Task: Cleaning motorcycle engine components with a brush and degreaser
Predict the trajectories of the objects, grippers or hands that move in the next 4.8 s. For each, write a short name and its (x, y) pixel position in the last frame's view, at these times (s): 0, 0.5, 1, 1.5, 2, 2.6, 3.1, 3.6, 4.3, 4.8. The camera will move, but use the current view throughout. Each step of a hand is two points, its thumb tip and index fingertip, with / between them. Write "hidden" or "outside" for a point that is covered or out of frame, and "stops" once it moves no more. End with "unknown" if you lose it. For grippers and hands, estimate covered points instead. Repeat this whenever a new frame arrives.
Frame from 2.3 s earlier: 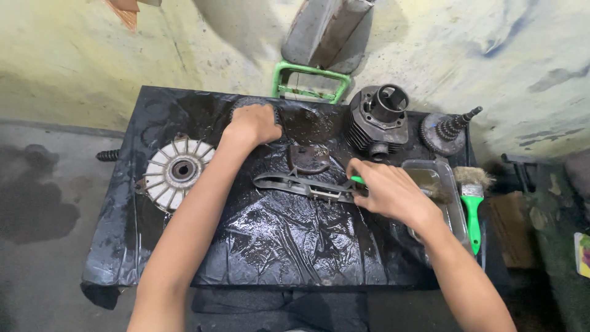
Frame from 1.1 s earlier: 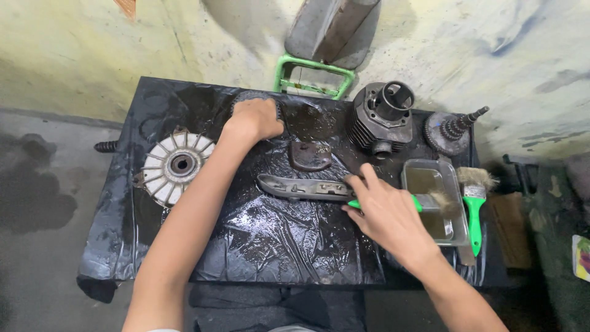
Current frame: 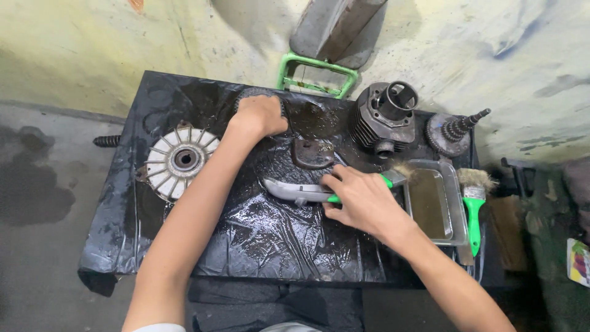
long silver metal guard with two brackets: (323, 194) (327, 183) (330, 199) (329, 213) (329, 213) (329, 213) (329, 217) (346, 201) (341, 202) (317, 200)
green-handled paintbrush: (376, 184) (372, 179) (367, 185) (380, 191) (355, 183) (373, 188) (376, 208) (386, 212) (386, 249) (354, 267)
right hand: (328, 210)/(329, 186) (330, 196)/(325, 175) (322, 202)/(320, 188) (336, 197)/(333, 182) (311, 204)/(303, 173) (326, 205)/(332, 189) (319, 226)/(340, 219) (333, 204)/(359, 215) (351, 234)/(349, 245) (312, 260)/(300, 231)

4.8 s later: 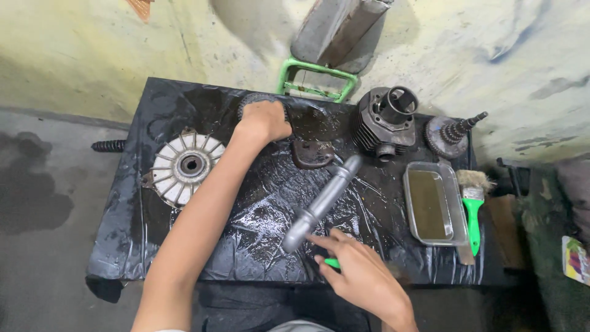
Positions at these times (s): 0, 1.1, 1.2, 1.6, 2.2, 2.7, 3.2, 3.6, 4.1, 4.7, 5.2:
long silver metal guard with two brackets: (323, 203) (325, 196) (325, 196) (325, 196) (324, 198) (325, 191) (331, 185) stops
green-handled paintbrush: (361, 268) (371, 170) (357, 184) (372, 202) (393, 172) (396, 172) (340, 218) (373, 204) (388, 202) (336, 226) (344, 214)
right hand: (320, 263)/(307, 234) (391, 169)/(385, 166) (376, 183)/(368, 178) (395, 208)/(387, 204) (348, 201)/(341, 178) (349, 199)/(349, 174) (355, 229)/(341, 210) (399, 205)/(390, 201) (414, 215)/(406, 205) (357, 240)/(348, 230) (364, 239)/(351, 226)

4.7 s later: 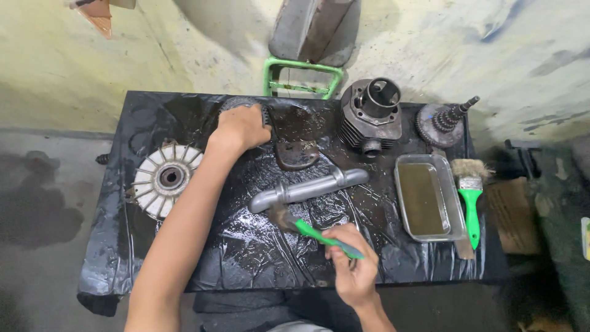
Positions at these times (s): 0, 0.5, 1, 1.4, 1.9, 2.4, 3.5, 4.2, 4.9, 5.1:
green-handled paintbrush: (313, 233) (320, 221) (377, 210) (419, 203) (362, 220) (380, 206) (339, 229) (411, 213) (348, 221) (363, 217)
right hand: (335, 247)/(326, 236) (340, 246)/(329, 232) (395, 231)/(390, 220) (439, 221)/(435, 213) (382, 239)/(374, 230) (394, 232)/(390, 217) (365, 246)/(354, 236) (437, 225)/(431, 218) (375, 242)/(367, 222) (385, 233)/(381, 220)

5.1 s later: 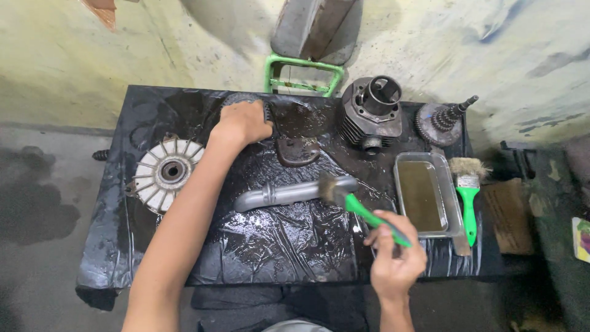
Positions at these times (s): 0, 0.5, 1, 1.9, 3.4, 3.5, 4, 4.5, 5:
green-handled paintbrush: (363, 212) (370, 209) (282, 229) (315, 223) (412, 201) (398, 205) (395, 204) (394, 204) (390, 204)
right hand: (385, 228)/(381, 216) (397, 222)/(391, 212) (295, 246)/(298, 228) (337, 246)/(334, 230) (437, 217)/(435, 211) (425, 220)/(420, 212) (423, 218)/(418, 212) (423, 217)/(415, 211) (419, 220)/(412, 212)

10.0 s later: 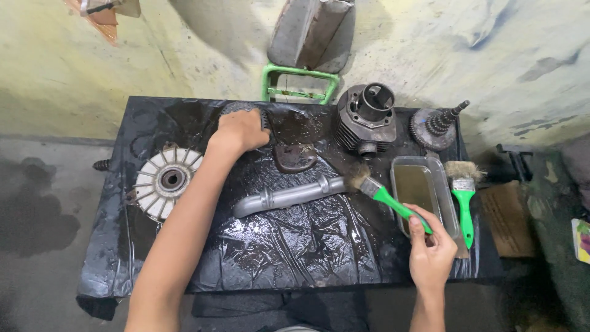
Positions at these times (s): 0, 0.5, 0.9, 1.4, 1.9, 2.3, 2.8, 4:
green-handled paintbrush: (389, 200) (391, 203) (396, 207) (384, 211) (326, 226) (315, 220) (333, 215) (355, 209)
right hand: (414, 218)/(408, 208) (418, 218)/(410, 211) (421, 222)/(414, 214) (414, 225)/(405, 218) (352, 240)/(343, 229) (341, 230)/(333, 223) (361, 222)/(352, 216) (383, 220)/(375, 214)

